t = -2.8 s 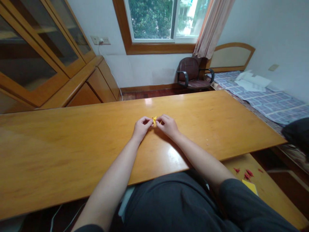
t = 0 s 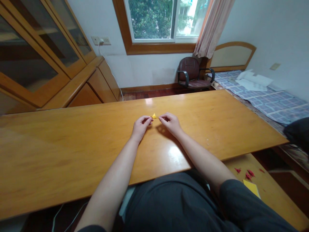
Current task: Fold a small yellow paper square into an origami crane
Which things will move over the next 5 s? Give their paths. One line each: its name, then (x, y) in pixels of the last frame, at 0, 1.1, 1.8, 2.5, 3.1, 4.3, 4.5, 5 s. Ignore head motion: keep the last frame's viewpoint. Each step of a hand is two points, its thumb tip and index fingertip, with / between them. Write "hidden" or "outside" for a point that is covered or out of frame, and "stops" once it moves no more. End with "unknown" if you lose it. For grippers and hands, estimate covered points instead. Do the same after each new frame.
small yellow origami crane: (154, 117) (155, 116) (154, 117) (157, 116) (193, 112) (199, 113) stops
left hand: (152, 119)/(152, 119) (152, 119)/(150, 118) (152, 120)/(151, 119) (151, 120)/(150, 118) (151, 121)/(151, 120) (154, 123)/(155, 117) (151, 134)/(152, 122) (154, 142)/(153, 124)
right hand: (159, 118)/(159, 120) (161, 118)/(160, 118) (159, 119)/(159, 120) (162, 118)/(161, 118) (198, 113)/(197, 113) (169, 127)/(166, 122) (164, 132)/(159, 121) (158, 143)/(154, 124)

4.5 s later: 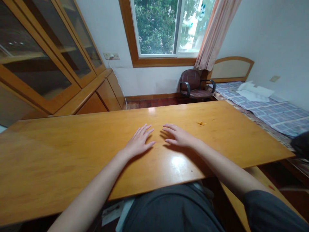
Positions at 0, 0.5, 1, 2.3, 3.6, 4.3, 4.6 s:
left hand: (154, 143)/(155, 131) (156, 151)/(156, 133) (158, 151)/(157, 134) unknown
right hand: (166, 141)/(162, 130) (160, 152)/(156, 133) stops

